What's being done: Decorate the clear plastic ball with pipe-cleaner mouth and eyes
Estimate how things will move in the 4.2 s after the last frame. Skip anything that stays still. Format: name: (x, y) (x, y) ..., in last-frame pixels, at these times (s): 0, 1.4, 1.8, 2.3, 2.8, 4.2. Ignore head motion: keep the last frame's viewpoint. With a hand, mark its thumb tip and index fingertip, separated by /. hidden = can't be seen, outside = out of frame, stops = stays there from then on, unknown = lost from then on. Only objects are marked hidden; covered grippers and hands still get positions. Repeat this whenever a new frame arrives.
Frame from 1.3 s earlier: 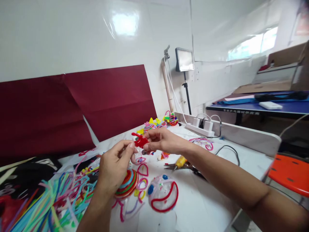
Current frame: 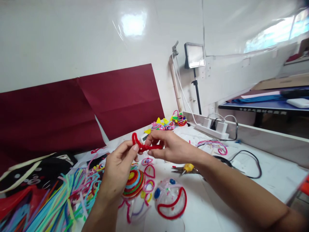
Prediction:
red pipe cleaner: (142, 146) (143, 140) (138, 133) (135, 135) (141, 134) (144, 146)
left hand: (137, 146)/(139, 143) (144, 150)/(143, 154) (131, 148)/(131, 152) (118, 145)/(117, 150) (125, 144)/(125, 141) (133, 153)/(135, 153)
right hand: (148, 153)/(147, 150) (142, 144)/(150, 137) (153, 135)/(147, 136) (154, 135)/(149, 138) (150, 147)/(148, 139) (150, 144)/(151, 148)

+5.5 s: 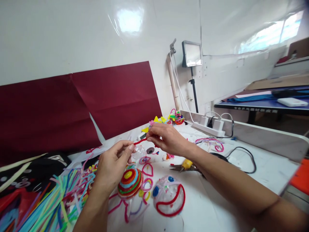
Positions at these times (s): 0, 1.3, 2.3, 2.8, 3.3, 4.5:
red pipe cleaner: (141, 141) (145, 138) (141, 140) (145, 138) (148, 144) (148, 141)
left hand: (134, 146)/(134, 147) (136, 146)/(136, 148) (132, 144)/(130, 147) (130, 142)/(130, 140) (133, 143)/(134, 145) (139, 146)/(140, 141)
right hand: (148, 138)/(149, 141) (152, 135)/(153, 138) (149, 137)/(150, 141) (151, 140)/(147, 140) (152, 143)/(144, 140) (148, 147)/(144, 143)

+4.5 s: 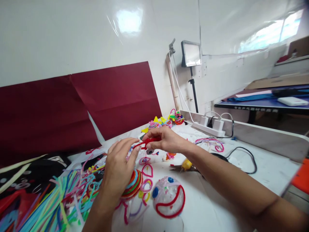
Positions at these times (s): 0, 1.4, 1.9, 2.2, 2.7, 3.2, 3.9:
red pipe cleaner: (147, 142) (145, 149) (147, 149) (147, 149) (145, 147) (145, 150) (148, 148)
left hand: (138, 147)/(139, 142) (136, 149)/(140, 148) (135, 150)/(139, 146) (137, 149)/(141, 146) (138, 148)/(139, 150) stops
right hand: (147, 148)/(143, 144) (145, 152)/(146, 147) (148, 155)/(148, 151) (148, 153)/(148, 149) (144, 152)/(144, 149) (146, 154)/(146, 151) (148, 148)/(148, 148)

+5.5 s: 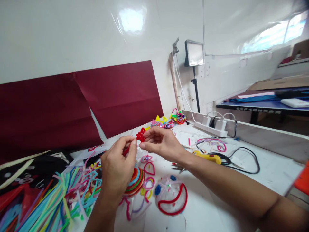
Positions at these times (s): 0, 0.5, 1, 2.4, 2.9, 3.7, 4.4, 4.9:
red pipe cleaner: (141, 136) (143, 136) (141, 137) (143, 142) (139, 138) (134, 142) (136, 141) (138, 142)
left hand: (135, 141)/(136, 142) (139, 144)/(140, 132) (140, 142)/(140, 134) (142, 144)/(143, 145) (139, 145)/(136, 138) (141, 142)/(134, 152) (143, 142)/(140, 143) (144, 142)/(141, 144)
right hand: (138, 147)/(145, 139) (140, 146)/(146, 135) (144, 144)/(145, 132) (143, 146)/(143, 139) (147, 141)/(145, 136) (148, 141)/(143, 144) (139, 148)/(143, 144) (139, 150)/(145, 146)

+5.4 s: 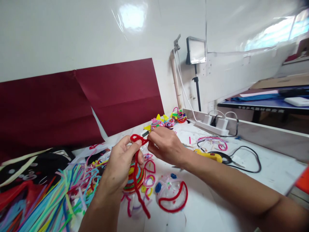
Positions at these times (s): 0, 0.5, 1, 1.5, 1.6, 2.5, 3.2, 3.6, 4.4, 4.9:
red pipe cleaner: (139, 140) (136, 141) (138, 141) (135, 139) (135, 140) (132, 136) (137, 141) (130, 146) (138, 154) (138, 154)
left hand: (144, 142)/(141, 145) (140, 140)/(136, 145) (141, 139)/(139, 144) (134, 136)/(132, 137) (135, 137)/(132, 137) (130, 134)/(128, 144) (133, 143)/(130, 152) (118, 138)/(115, 143) (130, 148)/(127, 145) (135, 150)/(135, 149)
right hand: (151, 141)/(151, 147) (142, 145)/(148, 144) (149, 139)/(151, 146) (145, 144)/(147, 147) (144, 143)/(146, 147) (140, 150)/(138, 152) (148, 130)/(151, 132) (147, 157)/(149, 158) (159, 159)/(155, 160) (161, 167)/(159, 169)

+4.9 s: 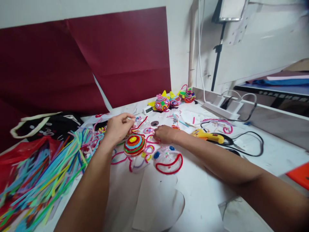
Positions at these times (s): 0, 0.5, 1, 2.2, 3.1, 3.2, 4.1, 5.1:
pink pipe-cleaner ring: (149, 150) (149, 150) (149, 150) (149, 150) (149, 150) (149, 150) (144, 142) (144, 142)
left hand: (136, 121)/(136, 121) (125, 153)/(124, 158) (144, 155)/(142, 160) (138, 160)/(138, 163) (143, 156)/(147, 155) (142, 156)/(146, 156) (143, 150)/(143, 148) (144, 146)/(143, 151)
right hand: (160, 140)/(158, 141) (160, 135)/(157, 134) (159, 138)/(157, 136) (158, 138)/(154, 134) (158, 141)/(156, 141) (158, 141)/(156, 142) (149, 143)/(145, 141) (148, 142)/(145, 138)

